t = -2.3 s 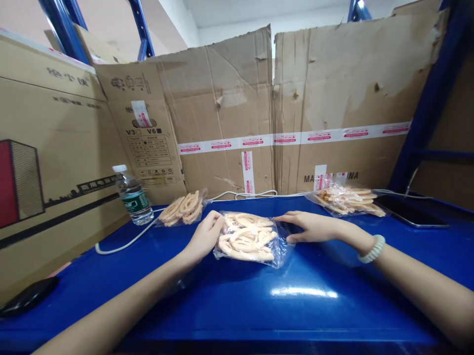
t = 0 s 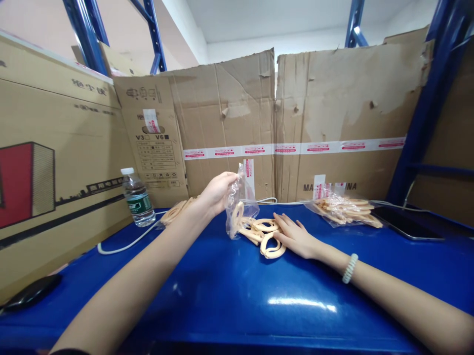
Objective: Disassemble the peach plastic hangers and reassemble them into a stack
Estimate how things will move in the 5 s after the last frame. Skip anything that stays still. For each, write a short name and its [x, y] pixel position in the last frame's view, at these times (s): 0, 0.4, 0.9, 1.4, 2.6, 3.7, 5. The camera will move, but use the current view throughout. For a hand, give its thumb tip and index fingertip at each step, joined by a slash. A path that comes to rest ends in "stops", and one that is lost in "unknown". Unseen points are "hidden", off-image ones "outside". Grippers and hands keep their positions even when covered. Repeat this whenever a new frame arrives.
clear plastic bag: [241, 203] [234, 202] [207, 186] [187, 192] [186, 204] stops
bunch of folded peach hangers: [259, 234] [256, 234] [245, 233] [243, 233] [243, 233] [255, 224] [256, 211]
left hand: [242, 177]/[237, 178] [229, 173]/[228, 174] [184, 168]/[185, 170] [165, 183]/[158, 180] [246, 227]/[246, 224] [245, 238]/[252, 219] [241, 225]/[246, 212]
right hand: [273, 232]/[273, 215] [271, 232]/[273, 217] [271, 234]/[272, 219] [270, 234]/[271, 218] [235, 306]/[210, 295] [265, 240]/[264, 217] [281, 224]/[273, 218]

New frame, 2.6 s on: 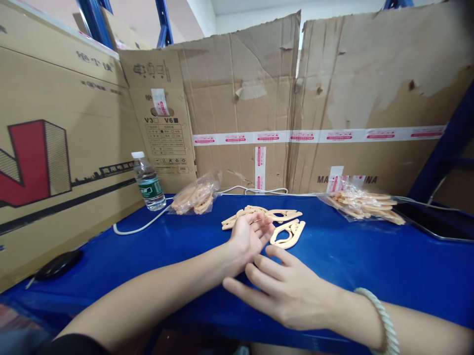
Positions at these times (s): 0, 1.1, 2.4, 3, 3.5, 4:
bunch of folded peach hangers: [263, 222] [267, 214] [267, 201] [271, 202] stops
peach hanger hook: hidden hidden hidden hidden [277, 228] [268, 233]
long peach hanger arm: hidden hidden hidden hidden [275, 220] [264, 223]
left hand: [258, 216]/[259, 213] [256, 227]/[264, 208] [252, 214]/[256, 201] [262, 214]/[261, 209] [262, 226]/[261, 213] [257, 212]/[255, 207]
right hand: [252, 295]/[226, 281] [276, 230]/[276, 207] [294, 215]/[285, 208] [299, 211]/[292, 210] [282, 228]/[279, 228] [270, 233]/[268, 230]

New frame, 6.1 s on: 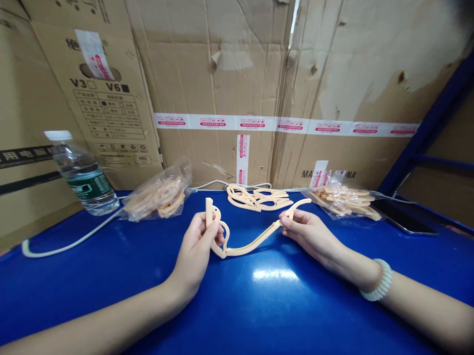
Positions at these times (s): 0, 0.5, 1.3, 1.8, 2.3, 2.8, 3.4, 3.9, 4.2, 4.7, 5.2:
peach hanger hook: [225, 231] [225, 230] hidden hidden hidden hidden hidden [220, 258] [224, 256] [235, 259] [249, 272]
long peach hanger arm: [253, 244] [252, 243] [256, 254] [256, 252] [256, 252] [254, 252] [240, 255] [229, 256] [230, 254] [243, 251] [267, 247]
long peach hanger arm: [211, 227] [211, 226] [238, 286] [236, 285] [237, 285] [237, 286] [231, 308] [210, 256] [211, 254] [220, 254] [235, 262]
short peach hanger end piece: [297, 206] [295, 204] [298, 243] [298, 243] [299, 245] [300, 252] [297, 314] [291, 203] [288, 228] [293, 233] [298, 238]
short peach hanger end piece: hidden hidden hidden hidden hidden hidden hidden [216, 239] [222, 233] [227, 231] [243, 239]
left hand: [222, 219]/[219, 221] [222, 219]/[219, 222] [259, 255]/[260, 261] [257, 254]/[261, 260] [258, 254]/[262, 262] [257, 253]/[261, 265] [259, 267]/[251, 283] [239, 225]/[247, 228] [232, 220]/[241, 216] [244, 234]/[240, 214] [254, 245]/[254, 241]
right hand: [280, 219]/[281, 219] [279, 225]/[277, 215] [266, 249]/[259, 249] [270, 246]/[260, 248] [269, 248]/[260, 248] [272, 249]/[259, 250] [284, 277]/[269, 280] [287, 221]/[285, 224] [295, 238]/[283, 210] [293, 227]/[288, 215] [262, 281]/[258, 286]

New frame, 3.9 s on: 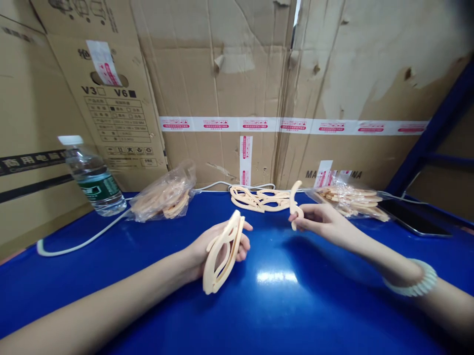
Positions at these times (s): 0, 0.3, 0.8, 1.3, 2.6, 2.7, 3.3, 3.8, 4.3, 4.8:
peach hanger hook: [224, 258] [228, 256] [239, 259] [253, 273] [249, 242] [249, 242] [249, 241] [249, 240] [259, 243] [252, 283]
long peach hanger arm: [233, 256] [234, 254] [246, 251] [270, 247] [287, 236] [287, 236] [286, 235] [290, 231] [282, 222] [282, 222]
long peach hanger arm: [214, 256] [215, 254] [224, 254] [239, 263] [233, 248] [233, 248] [232, 247] [233, 245] [243, 245] [228, 235]
short peach hanger end piece: [295, 203] [292, 229] [297, 234] [297, 226] stops
short peach hanger end piece: [220, 240] [225, 233] [231, 232] [246, 239] [235, 222] [235, 222] [235, 222] [235, 222] [251, 226] [241, 215]
left hand: [242, 225]/[250, 228] [235, 220]/[244, 217] [247, 235]/[243, 215] [257, 246]/[257, 241] [248, 224]/[242, 249] [248, 224]/[241, 249] [249, 225]/[240, 249] [249, 236]/[242, 241] [253, 237]/[256, 244] [234, 223]/[241, 223]
right hand: [291, 221]/[289, 225] [299, 239]/[287, 211] [297, 228]/[292, 215] [266, 281]/[262, 287] [293, 246]/[281, 248] [296, 244]/[286, 240] [292, 256]/[279, 247] [306, 239]/[285, 247] [277, 284]/[246, 272] [287, 278]/[260, 252]

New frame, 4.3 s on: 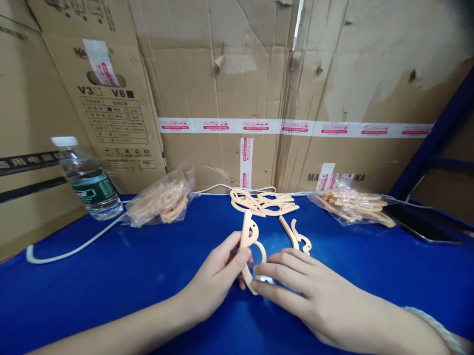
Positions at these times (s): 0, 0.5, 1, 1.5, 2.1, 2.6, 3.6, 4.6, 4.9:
peach hanger hook: [261, 252] [255, 297] [254, 292] [242, 309] [240, 316] [239, 322] [255, 263] [270, 239] [283, 235]
long peach hanger arm: [244, 254] [227, 244] [246, 240] [259, 260] [267, 273] [260, 260] [230, 268] [244, 262] [247, 261]
short peach hanger end piece: [253, 234] [242, 222] [286, 260] [303, 292] [312, 310] [289, 267] [299, 235] [293, 229] [293, 229]
left hand: [255, 246]/[257, 253] [235, 231]/[242, 230] [244, 244]/[255, 246] [253, 267]/[262, 258] [253, 276]/[255, 284] [255, 262]/[250, 276] [238, 225]/[234, 236] [241, 232]/[237, 236] [239, 245]/[245, 225]
right hand: [281, 298]/[247, 285] [291, 292]/[263, 263] [287, 266]/[272, 244] [275, 263]/[265, 261] [269, 278]/[275, 303] [282, 268]/[291, 295] [314, 241]/[305, 247] [275, 282]/[268, 277] [277, 277]/[272, 273]

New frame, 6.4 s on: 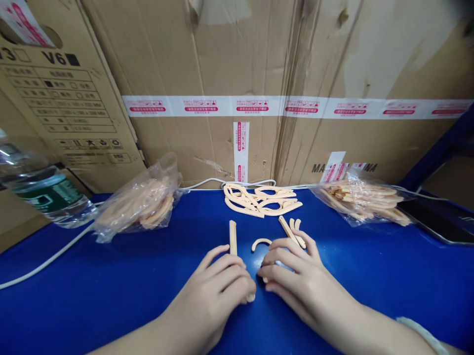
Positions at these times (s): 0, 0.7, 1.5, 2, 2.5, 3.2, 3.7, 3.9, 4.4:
long peach hanger arm: [289, 232] [289, 232] [289, 232] [290, 240] [294, 242] [292, 252] stops
long peach hanger arm: [235, 254] [218, 257] [222, 257] [218, 253] [220, 246] stops
short peach hanger end piece: [299, 231] [299, 231] [334, 252] [367, 297] stops
short peach hanger end piece: [294, 230] [294, 230] [325, 250] [342, 276] stops
left hand: [241, 288]/[253, 304] [228, 279]/[234, 282] [229, 278]/[233, 283] [248, 321]/[264, 309] [225, 272]/[236, 283] [228, 280]/[237, 286] stops
right hand: [268, 277]/[260, 278] [321, 283]/[302, 244] [325, 270]/[322, 251] [296, 281]/[291, 276] [300, 276]/[295, 276] [280, 316]/[261, 281] [299, 265]/[280, 233] [329, 223]/[323, 240] [323, 229]/[305, 231]

